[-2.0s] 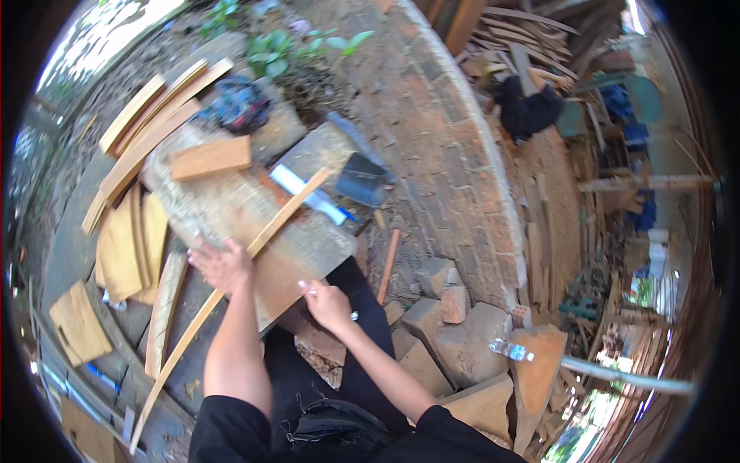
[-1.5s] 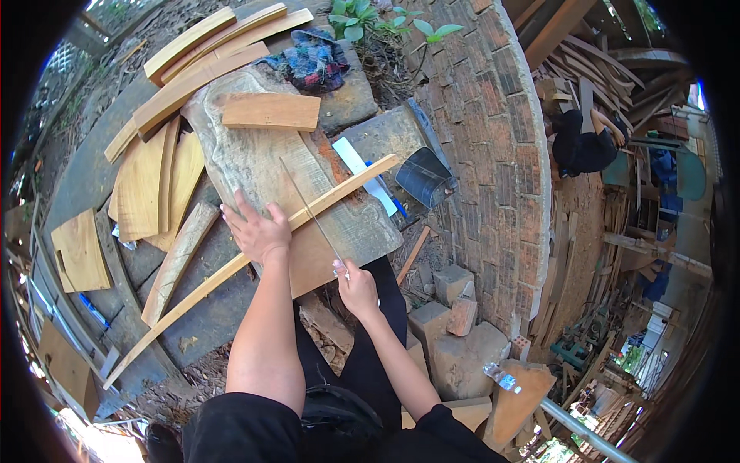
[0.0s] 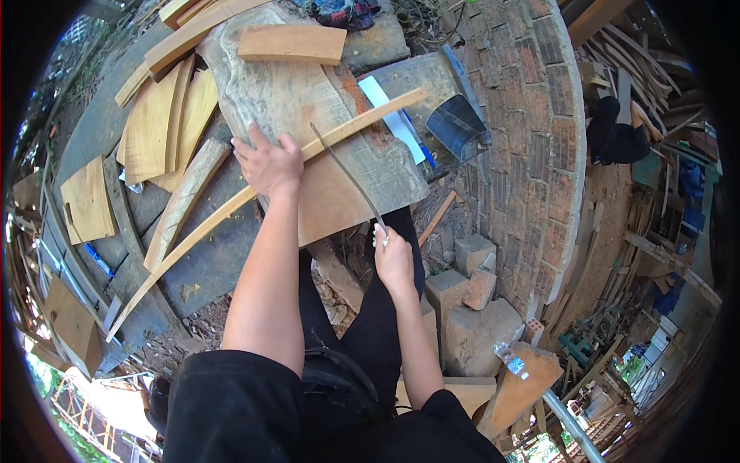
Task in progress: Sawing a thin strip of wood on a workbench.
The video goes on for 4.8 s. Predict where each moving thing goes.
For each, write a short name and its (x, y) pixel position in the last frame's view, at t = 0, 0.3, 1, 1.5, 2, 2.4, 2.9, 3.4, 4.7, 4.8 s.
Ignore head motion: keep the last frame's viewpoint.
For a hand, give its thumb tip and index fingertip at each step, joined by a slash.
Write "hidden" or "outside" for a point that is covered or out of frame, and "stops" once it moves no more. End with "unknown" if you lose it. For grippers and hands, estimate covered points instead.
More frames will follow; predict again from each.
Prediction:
long thin wooden strip: (243, 197) (244, 196) (219, 233) (209, 236) (213, 241) (180, 298) (180, 298) (191, 256) (219, 239) (220, 234)
hacksaw blade with wrapped handle: (357, 188) (346, 193) (358, 214) (355, 193) (370, 204) (359, 199) (361, 195) (348, 191) (361, 200) (350, 182)
left hand: (278, 136)/(246, 124) (273, 137)/(243, 126) (290, 147)/(262, 126) (296, 149)/(266, 126) (297, 146)/(267, 122) (188, 285)/(195, 271) (218, 269)/(218, 259) (289, 174)/(283, 160) (263, 152)/(239, 165) (264, 150)/(240, 163)
right hand: (377, 230)/(377, 239) (363, 242)/(371, 253) (372, 259)/(378, 269) (365, 237)/(369, 245) (385, 257)/(388, 266) (370, 252)/(377, 257) (370, 246)/(376, 251) (368, 242)/(372, 250) (379, 256)/(383, 267) (369, 239)/(374, 251)

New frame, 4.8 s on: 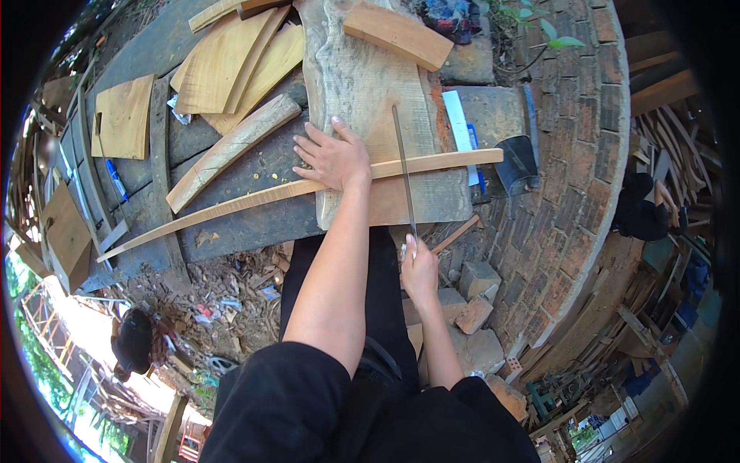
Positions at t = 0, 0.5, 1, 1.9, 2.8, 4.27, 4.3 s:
long thin wooden strip: (277, 192) (292, 181) (292, 182) (310, 185) stops
hacksaw blade with wrapped handle: (406, 179) (390, 175) (393, 174) (442, 243) (450, 237) (468, 224) (465, 227)
right hand: (409, 239)/(408, 252) (394, 248)/(402, 230) (406, 240)/(401, 245) (439, 290)/(432, 292) (448, 279)/(440, 287) (471, 267)/(464, 274) (470, 271)/(463, 277)

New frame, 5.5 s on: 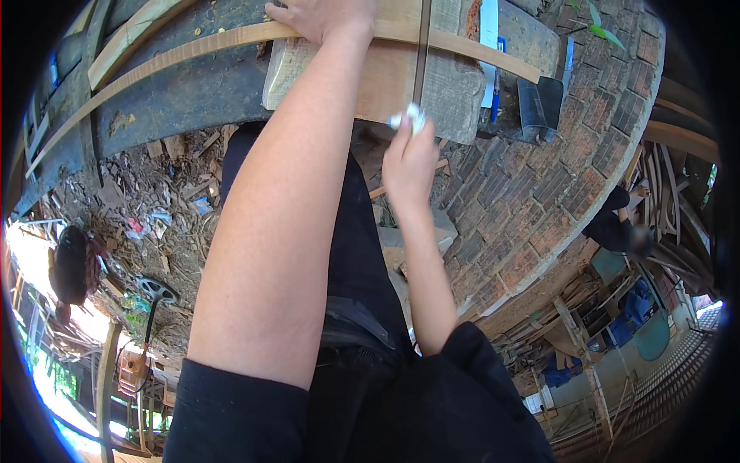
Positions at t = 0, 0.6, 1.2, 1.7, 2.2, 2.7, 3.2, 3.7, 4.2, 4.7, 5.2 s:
hacksaw blade with wrapped handle: (422, 56) (421, 74) (428, 28) (426, 32) (419, 56) (418, 78) (411, 101) (412, 94) (420, 80) (421, 65) (419, 49)
right hand: (405, 119)/(408, 122) (400, 139)/(401, 144) (405, 85)/(408, 92) (403, 86)/(408, 96) (396, 124)/(399, 131) (392, 146)/(398, 149) (388, 171)/(392, 170) (385, 169)/(395, 165) (398, 154)/(400, 154) (392, 138)/(387, 145) (393, 115)/(386, 123)

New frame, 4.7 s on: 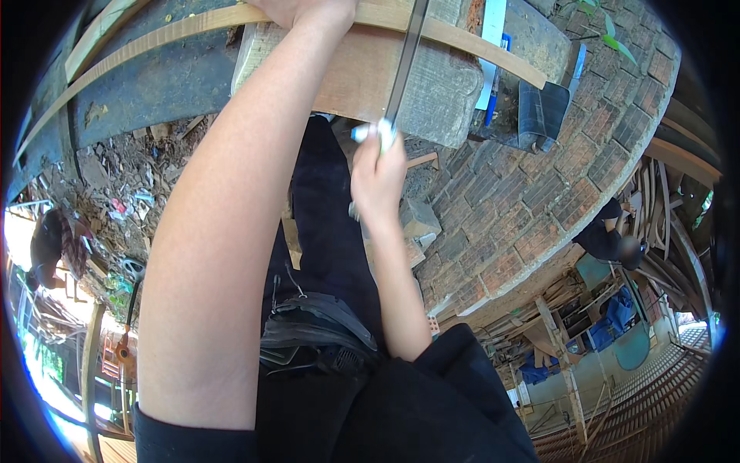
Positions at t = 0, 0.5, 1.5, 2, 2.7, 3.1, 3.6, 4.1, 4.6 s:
long thin wooden strip: (215, 19) (213, 15) (213, 17) (229, 15) (228, 8) (228, 9) (221, 24) stops
hacksaw blade with wrapped handle: (407, 56) (405, 38) (384, 110) (391, 74) (406, 50) (410, 37) (403, 50) (397, 71) (401, 66)
left hand: outside outside outside (356, 29)/(361, 4) outside outside (346, 2)/outside (343, 1)/outside outside
right hand: (368, 135)/(363, 142) (370, 110)/(363, 118) (352, 190)/(354, 188) (366, 165)/(371, 158) (378, 126)/(391, 124) (382, 103)/(393, 109) (370, 126)/(383, 128) (369, 149)/(380, 145) (380, 120)/(390, 120)

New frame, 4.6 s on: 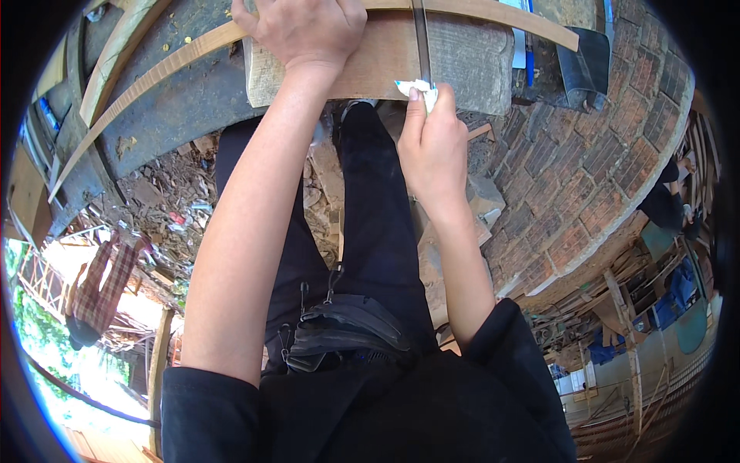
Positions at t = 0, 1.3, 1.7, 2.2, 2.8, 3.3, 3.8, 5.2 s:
long thin wooden strip: (220, 36) (204, 47) (211, 40) (213, 30) (197, 23) (207, 11) (208, 38) (216, 103)
hacksaw blade with wrapped handle: (422, 37) (429, 24) (427, 16) (420, 20) (410, 32) (417, 32) (424, 66) (394, 60)
left hand: outside outside outside (384, 2)/outside outside outside (359, 15)/outside (316, 66)/(308, 67)
right hand: (413, 98)/(425, 97) (414, 96)/(425, 102) (406, 87)/(419, 93) (404, 82)/(411, 97) (426, 95)/(431, 93) (425, 101)/(443, 100) (423, 130)/(438, 129) (375, 133)/(384, 133)

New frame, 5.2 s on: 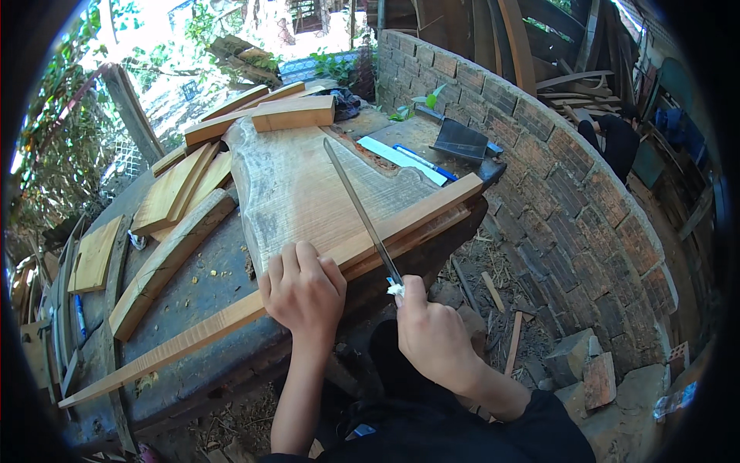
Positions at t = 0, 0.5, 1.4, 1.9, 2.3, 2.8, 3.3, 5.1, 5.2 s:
long thin wooden strip: (240, 313) (239, 322) (238, 308) (240, 305) (240, 306) (246, 301) (246, 302) (257, 297) (253, 294)
hacksaw blade with wrapped handle: (368, 226) (378, 235) (376, 234) (390, 249) (395, 256) (387, 236) (374, 219) (433, 252) (389, 233)
left hand: (318, 257)/(313, 266) (318, 259)/(316, 268) (310, 243)/(303, 248) (309, 240)/(305, 242) (311, 240)/(307, 240) (314, 242)/(313, 237) (316, 238)/(318, 238) (335, 234)/(334, 228) (333, 231)/(328, 226)
right hand: (404, 308)/(411, 301) (412, 314)/(419, 311) (410, 307)/(418, 299) (418, 314)/(422, 308) (425, 324)/(428, 315) (417, 317)/(418, 299) (411, 287)/(414, 273) (454, 322)/(454, 292) (417, 279)/(415, 263)

